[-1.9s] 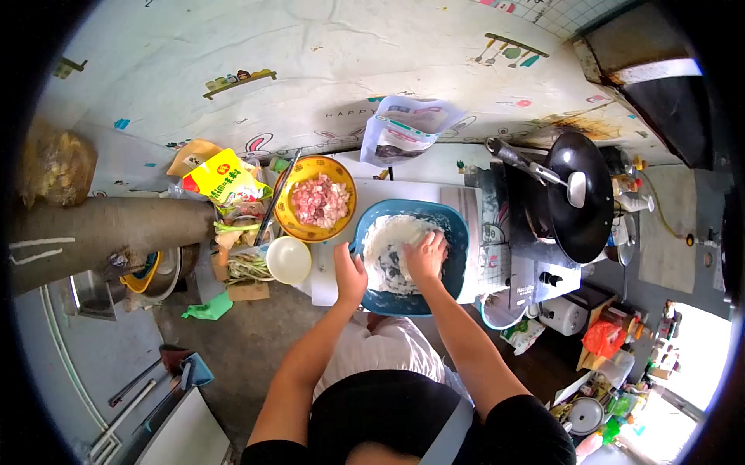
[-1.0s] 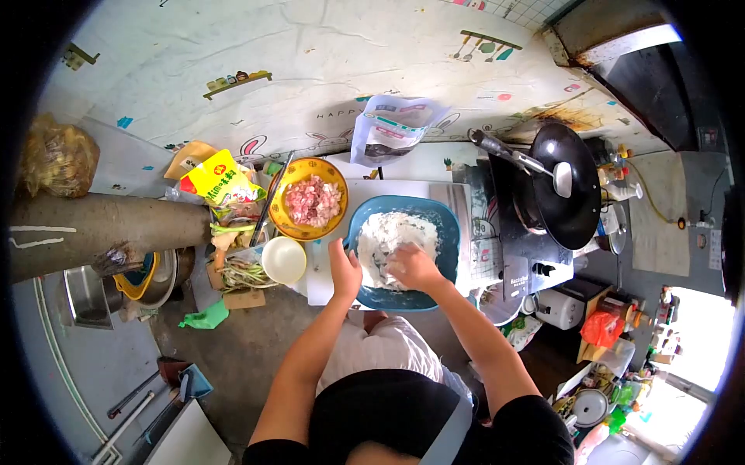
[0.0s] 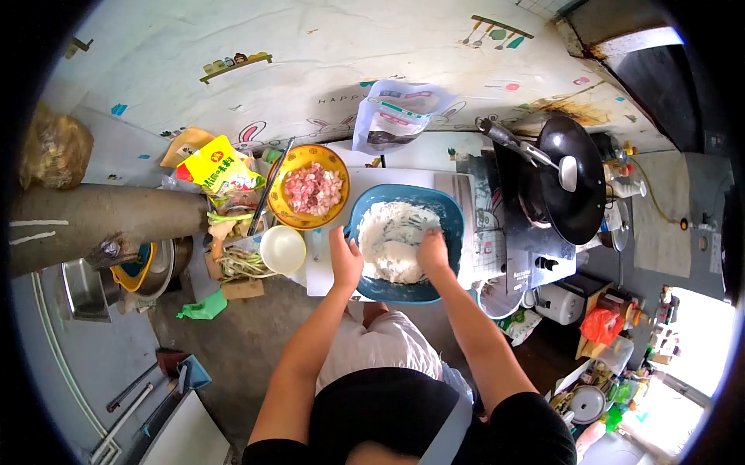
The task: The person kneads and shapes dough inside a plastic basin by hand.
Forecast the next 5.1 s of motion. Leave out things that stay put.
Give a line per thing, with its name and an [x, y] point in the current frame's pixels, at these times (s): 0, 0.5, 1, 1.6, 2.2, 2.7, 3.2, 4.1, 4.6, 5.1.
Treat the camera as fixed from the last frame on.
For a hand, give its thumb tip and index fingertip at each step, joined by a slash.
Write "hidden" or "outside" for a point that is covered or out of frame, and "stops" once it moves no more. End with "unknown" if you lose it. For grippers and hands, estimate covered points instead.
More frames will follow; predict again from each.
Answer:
white dough lump: [403, 258] [400, 259] [389, 259] [397, 242] [396, 246] [385, 256] [388, 243] [403, 226] [405, 239] [400, 246]
right hand: [424, 243]/[425, 236] [419, 251]/[418, 249] [387, 266]/[394, 244] [383, 232]/[394, 228] [391, 226]/[398, 226] [371, 262]/[378, 250] [371, 229]/[379, 219] [400, 208]/[405, 205] [399, 243]/[411, 228] [386, 239]/[395, 232]

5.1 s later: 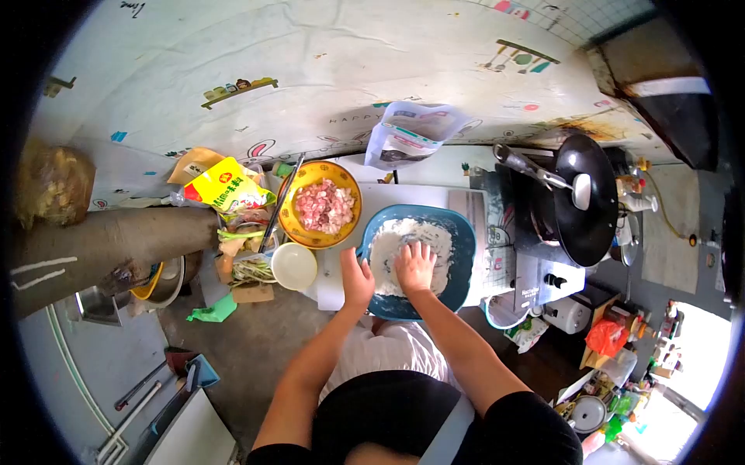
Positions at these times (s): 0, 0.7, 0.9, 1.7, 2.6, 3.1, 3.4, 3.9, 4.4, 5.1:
white dough lump: [411, 265] [409, 256] [412, 265] [406, 255] [411, 275] [406, 256] [408, 255] [427, 256] [427, 253] [405, 275]
right hand: [397, 258]/[406, 250] [398, 233]/[405, 231] [396, 255]/[410, 252] [390, 246]/[398, 243] [393, 287]/[399, 266] [389, 254]/[397, 249] [389, 245]/[398, 244] [424, 254]/[444, 245] [425, 242]/[438, 238] [397, 274]/[397, 265]

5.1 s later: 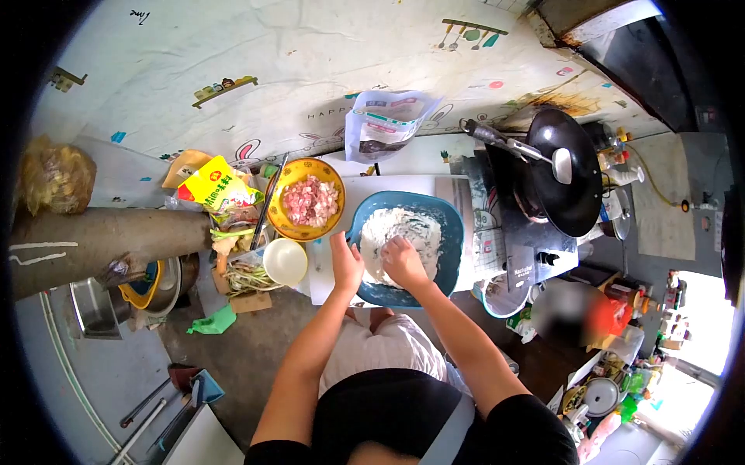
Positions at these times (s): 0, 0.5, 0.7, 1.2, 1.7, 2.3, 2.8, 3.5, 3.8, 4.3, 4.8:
white dough lump: [393, 260] [402, 242] [403, 239] [404, 245] [395, 265] [393, 245] [404, 267] [389, 252] [389, 251] [391, 271] [398, 231]
right hand: [385, 260]/[385, 251] [387, 235]/[403, 224] [392, 227]/[403, 217] [399, 232]/[399, 225] [375, 267]/[384, 252] [376, 233]/[385, 225] [391, 275]/[392, 265] [367, 245]/[369, 239] [375, 230]/[378, 225] [375, 276]/[384, 265] [396, 214]/[405, 209]

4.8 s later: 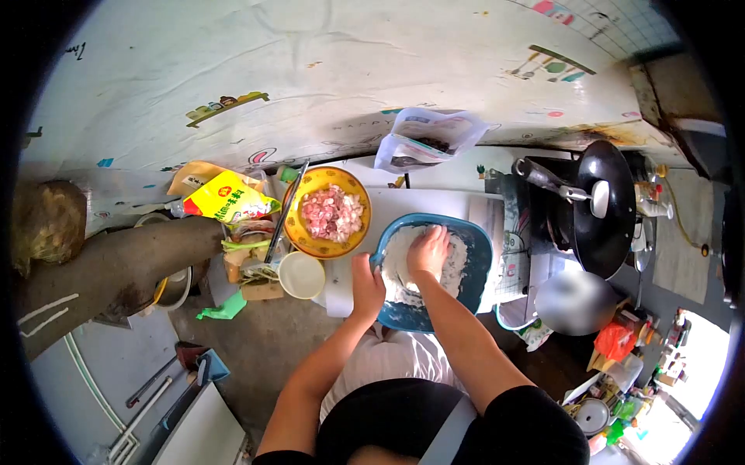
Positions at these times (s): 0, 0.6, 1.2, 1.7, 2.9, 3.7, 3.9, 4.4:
white dough lump: [424, 252] [420, 278] [418, 274] [421, 264] [421, 267] [419, 284] [421, 273] [428, 272]
right hand: [424, 234]/[433, 230] [422, 262]/[431, 269] [403, 268]/[413, 257] [416, 241]/[425, 239] [404, 246]/[412, 242] [406, 288]/[404, 279] [405, 268]/[409, 260] [420, 261]/[425, 253]

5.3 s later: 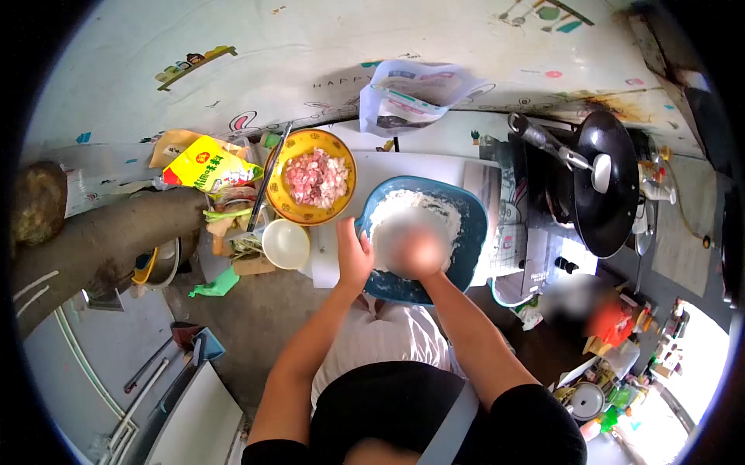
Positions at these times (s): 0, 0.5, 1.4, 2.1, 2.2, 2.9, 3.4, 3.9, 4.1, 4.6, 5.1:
white dough lump: [411, 248] [419, 246] [408, 233] [401, 267] [403, 263] [410, 237] [419, 259] [415, 221] [416, 221] [401, 246] [420, 242]
right hand: [405, 239]/[404, 228] [419, 228]/[419, 213] [395, 216]/[401, 216] [388, 279]/[391, 262] [386, 272]/[389, 258] [393, 217]/[402, 216] [397, 260]/[414, 242] [404, 208]/[415, 204] [404, 208]/[415, 203] [391, 246]/[389, 229] [410, 238]/[414, 217]

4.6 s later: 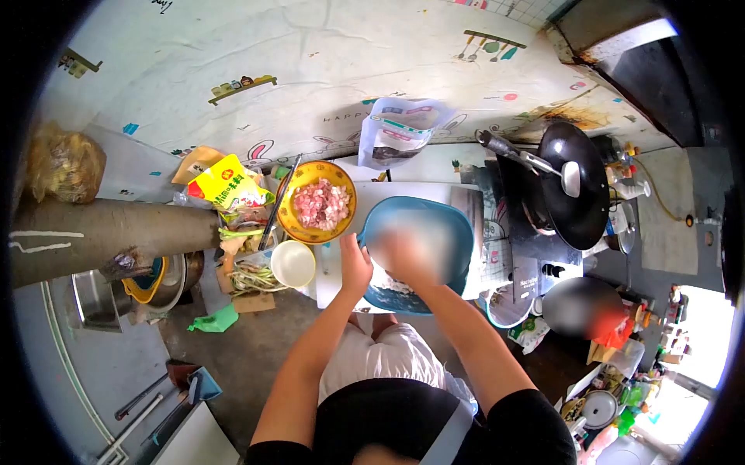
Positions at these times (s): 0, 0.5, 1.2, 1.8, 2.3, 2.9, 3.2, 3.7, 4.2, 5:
white dough lump: [398, 259] [415, 256] [414, 265] [421, 265] [412, 258] [408, 254] [411, 266] [409, 250] [409, 259] [412, 245]
right hand: [389, 259]/[386, 245] [406, 252]/[408, 234] [385, 259]/[390, 236] [414, 273]/[426, 251] [395, 249]/[408, 234] [399, 229]/[406, 227] [394, 265]/[403, 256] [397, 237]/[401, 234] [396, 243]/[405, 240] [406, 230]/[409, 223]

